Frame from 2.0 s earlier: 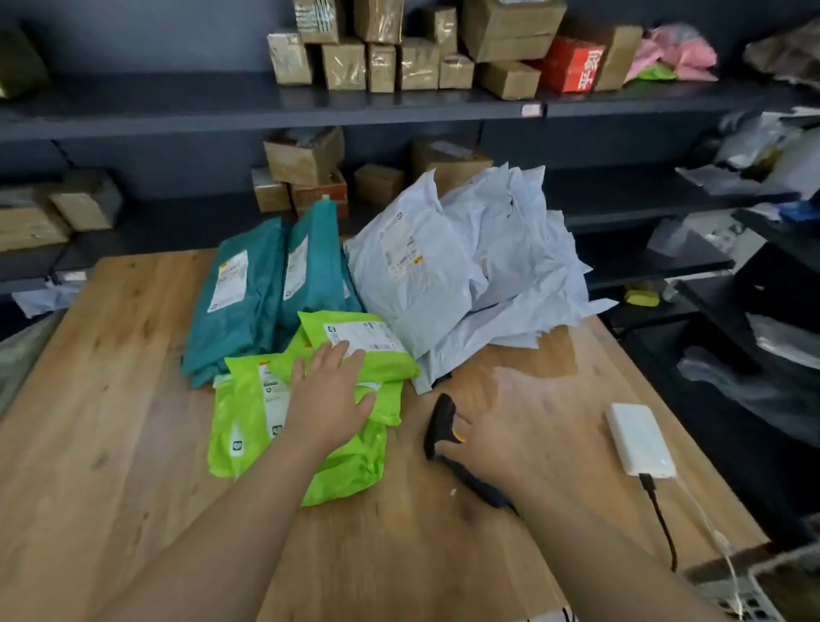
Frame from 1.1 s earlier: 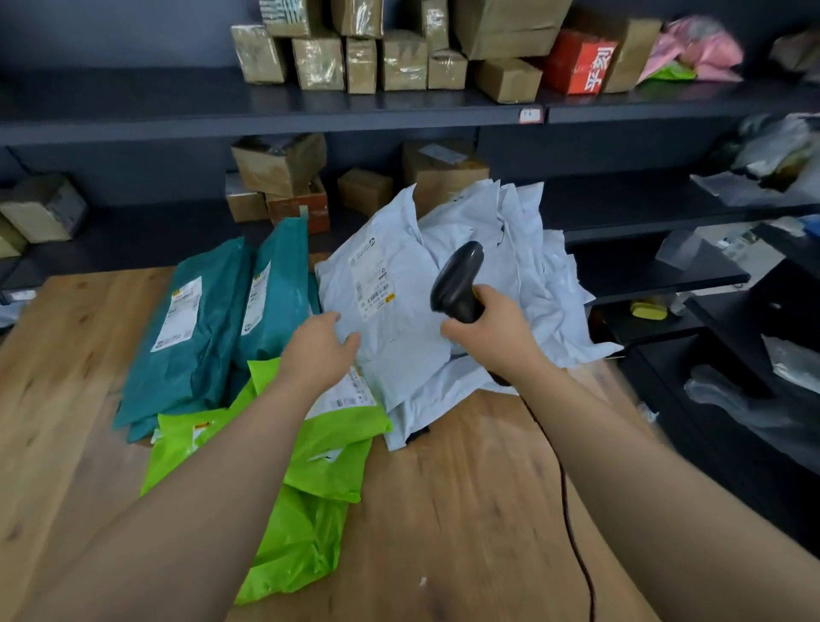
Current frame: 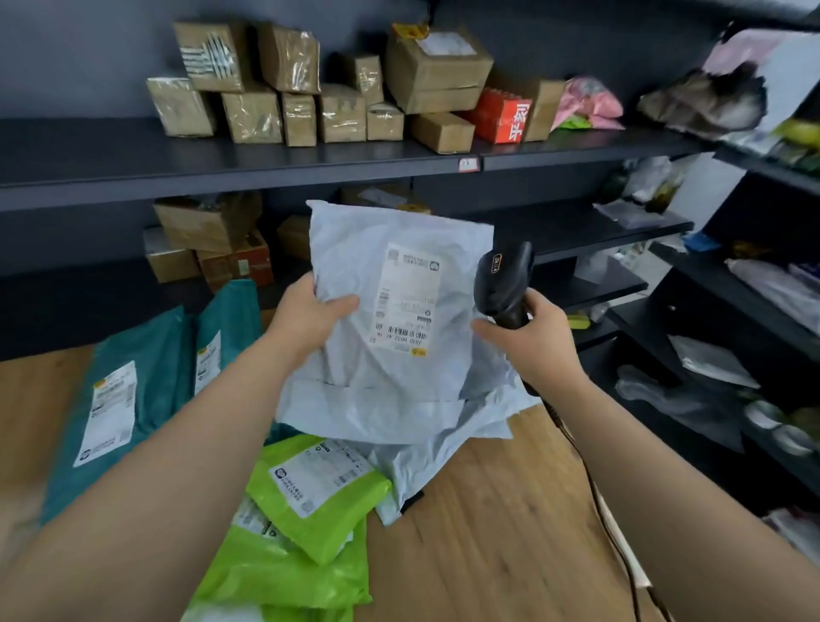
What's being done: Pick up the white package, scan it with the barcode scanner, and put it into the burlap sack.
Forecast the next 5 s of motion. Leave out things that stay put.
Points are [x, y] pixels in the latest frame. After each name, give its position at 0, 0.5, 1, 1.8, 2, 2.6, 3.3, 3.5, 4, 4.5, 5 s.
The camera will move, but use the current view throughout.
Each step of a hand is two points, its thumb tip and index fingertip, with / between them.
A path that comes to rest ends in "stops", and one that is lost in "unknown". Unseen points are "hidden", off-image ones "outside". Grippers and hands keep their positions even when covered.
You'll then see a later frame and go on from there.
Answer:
black barcode scanner: [506, 287] [430, 390] [438, 460] [504, 522] [505, 523] [451, 600] [466, 597] [475, 599] [489, 591] outside hidden
white plastic mailer package: [391, 321] [313, 531] [327, 606] outside outside outside outside outside outside outside hidden
left hand: [359, 296]/[347, 279] [339, 444]/[333, 407] [277, 540]/[243, 530] outside outside outside/[159, 608] outside/[163, 621] outside/[161, 620] outside/[162, 621] outside unknown
right hand: [476, 321]/[493, 309] [404, 450]/[425, 425] [404, 511]/[416, 481] [481, 573]/[489, 563] [492, 571]/[498, 559] outside outside outside outside outside unknown

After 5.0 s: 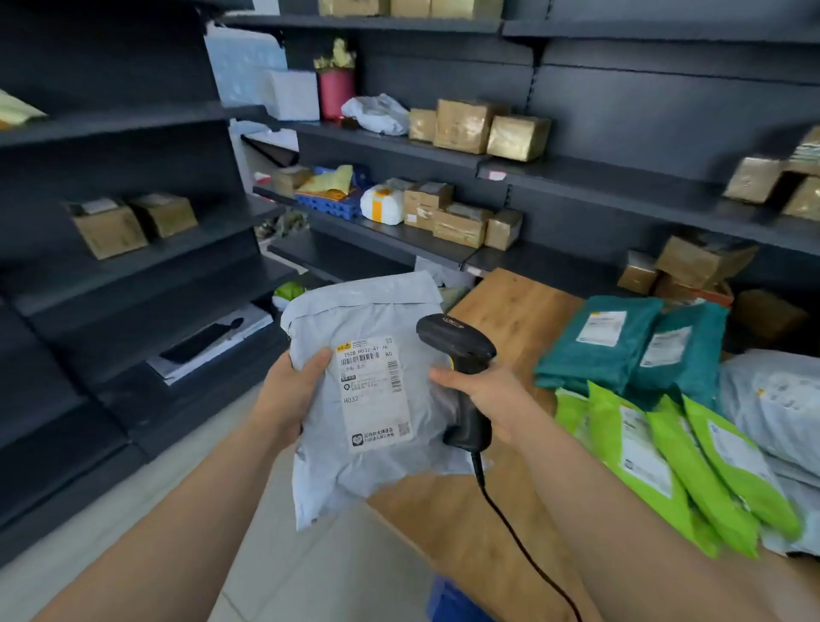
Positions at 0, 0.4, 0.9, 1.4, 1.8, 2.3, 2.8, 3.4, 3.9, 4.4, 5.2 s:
black barcode scanner: [464, 351] [317, 301] [328, 267] [373, 274] [401, 300] [413, 322] [416, 324] [419, 302] [399, 330] [406, 360] [378, 317]
white plastic mailer package: [369, 391] [235, 339] [269, 287] [327, 275] [361, 295] [378, 328] [375, 313] [372, 295] [371, 318] [381, 353] [345, 313]
olive green woven sack: [407, 315] [407, 315] [407, 315] [407, 315] [407, 315] [407, 315] [429, 313] [398, 301] [406, 327] [429, 370] [412, 358]
left hand: [329, 346]/[330, 345] [212, 296]/[215, 302] [262, 262]/[257, 265] [331, 260]/[329, 261] [370, 287]/[370, 293] [386, 319]/[388, 330] [391, 319]/[393, 326] [356, 293]/[354, 288] [358, 280]/[353, 290] [363, 311]/[356, 318] [349, 299]/[348, 301]
right hand: [428, 373]/[440, 374] [282, 315]/[302, 322] [304, 276]/[315, 283] [353, 276]/[360, 282] [384, 302]/[387, 307] [399, 326]/[399, 327] [401, 327]/[401, 331] [405, 304]/[408, 309] [384, 326]/[389, 339] [393, 354]/[405, 369] [361, 321]/[364, 332]

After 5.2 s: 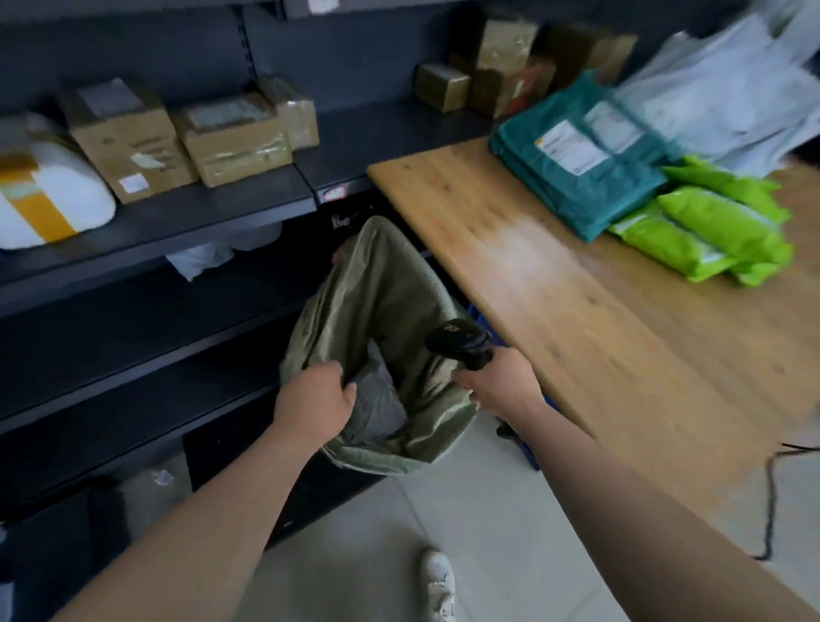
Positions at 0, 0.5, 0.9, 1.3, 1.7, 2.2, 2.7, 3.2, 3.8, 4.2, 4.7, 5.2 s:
black barcode scanner: [465, 345] outside outside outside outside [750, 99] [782, 76] outside outside outside outside outside
white plastic mailer package: [685, 103] [685, 103] [685, 103] [685, 103] [685, 103] [685, 103] [718, 101] [758, 119] [790, 133] [773, 116] [769, 123] [759, 127]
olive green woven sack: [382, 353] [398, 320] stops
small lime green mailer: [724, 180] [724, 180] [724, 180] [724, 180] [724, 180] [724, 180] [696, 196] [747, 247] stops
left hand: [353, 378]/[339, 385] [746, 327]/[706, 310] outside outside [792, 108]/[765, 107] [708, 167]/[674, 162] [706, 166]/[677, 164] [759, 151]/[748, 189] [808, 99]/[788, 115] outside outside outside/[809, 88]
right hand: [458, 376]/[471, 381] outside outside outside outside [741, 107]/[736, 111] [765, 86]/[769, 87] outside outside outside outside outside

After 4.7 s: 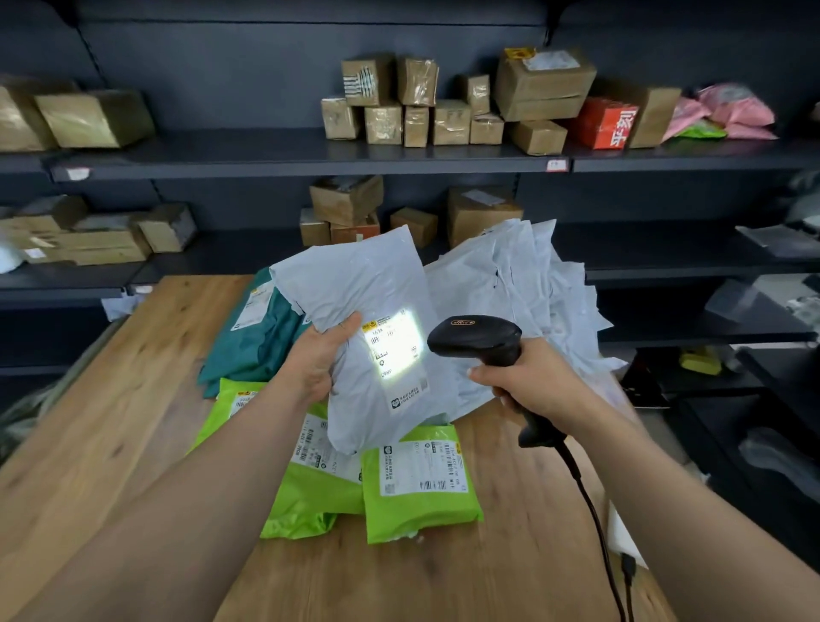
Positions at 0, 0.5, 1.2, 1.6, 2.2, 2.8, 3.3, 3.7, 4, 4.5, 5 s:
black barcode scanner: [487, 344] [491, 339] [422, 343] [148, 397] outside outside outside outside [30, 407] [35, 407] [34, 395]
white plastic mailer package: [369, 336] [374, 337] [299, 370] [43, 471] outside outside outside outside outside outside outside
olive green woven sack: [38, 398] [38, 398] [38, 398] [38, 398] [38, 398] [38, 398] [38, 398] [38, 398] [99, 384] [92, 386] [63, 385]
left hand: [363, 316]/[363, 311] [365, 317]/[363, 310] [247, 327]/[265, 322] outside outside outside outside outside [21, 432]/[28, 435] [15, 407]/[18, 414] outside
right hand: [471, 373]/[489, 380] [476, 371]/[500, 379] [394, 352]/[388, 361] [98, 421]/[107, 417] outside outside outside outside [5, 410]/[29, 417] [15, 409]/[32, 416] [18, 397]/[30, 401]

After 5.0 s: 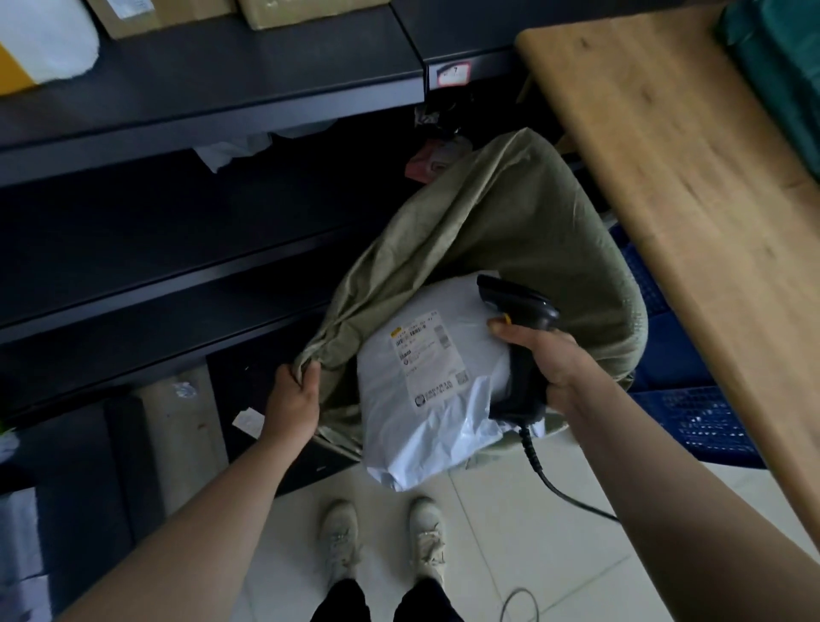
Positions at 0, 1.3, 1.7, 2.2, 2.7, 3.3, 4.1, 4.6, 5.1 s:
black barcode scanner: [524, 317] [536, 337] outside outside outside outside outside outside outside
olive green woven sack: [487, 289] [491, 307] [528, 329] stops
left hand: [314, 358]/[307, 372] [369, 357]/[341, 352] [684, 356]/[646, 316] outside outside outside outside outside outside
right hand: [488, 329]/[494, 329] [511, 361]/[522, 364] outside outside outside outside outside outside outside

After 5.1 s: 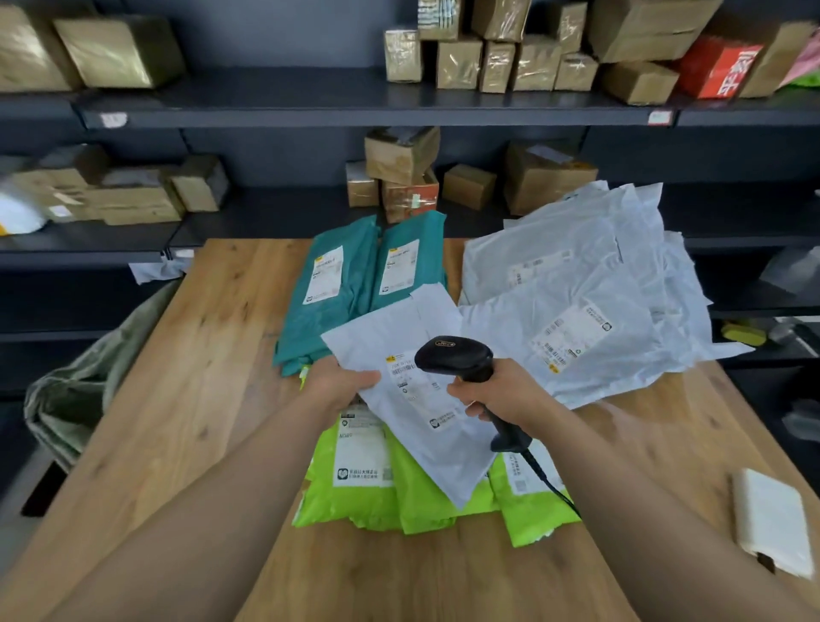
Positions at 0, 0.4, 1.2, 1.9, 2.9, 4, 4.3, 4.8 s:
black barcode scanner: [464, 363] [477, 350] [479, 354] [176, 514] outside [106, 376] [128, 378] [149, 398]
white plastic mailer package: [416, 385] [401, 381] [350, 389] outside outside [98, 390] [103, 381] [114, 410]
olive green woven sack: [90, 391] [90, 391] [90, 391] [90, 391] [90, 391] [90, 391] [106, 360] [103, 365]
left hand: [377, 377]/[370, 364] [353, 358]/[354, 334] [301, 322]/[310, 307] outside outside [92, 379]/[100, 387] [91, 373]/[99, 370] [82, 391]/[94, 366]
right hand: [449, 391]/[460, 392] [463, 377]/[477, 386] [448, 367]/[447, 373] [125, 553]/[140, 561] outside [90, 388]/[92, 391] [117, 388]/[118, 391] [134, 409]/[147, 414]

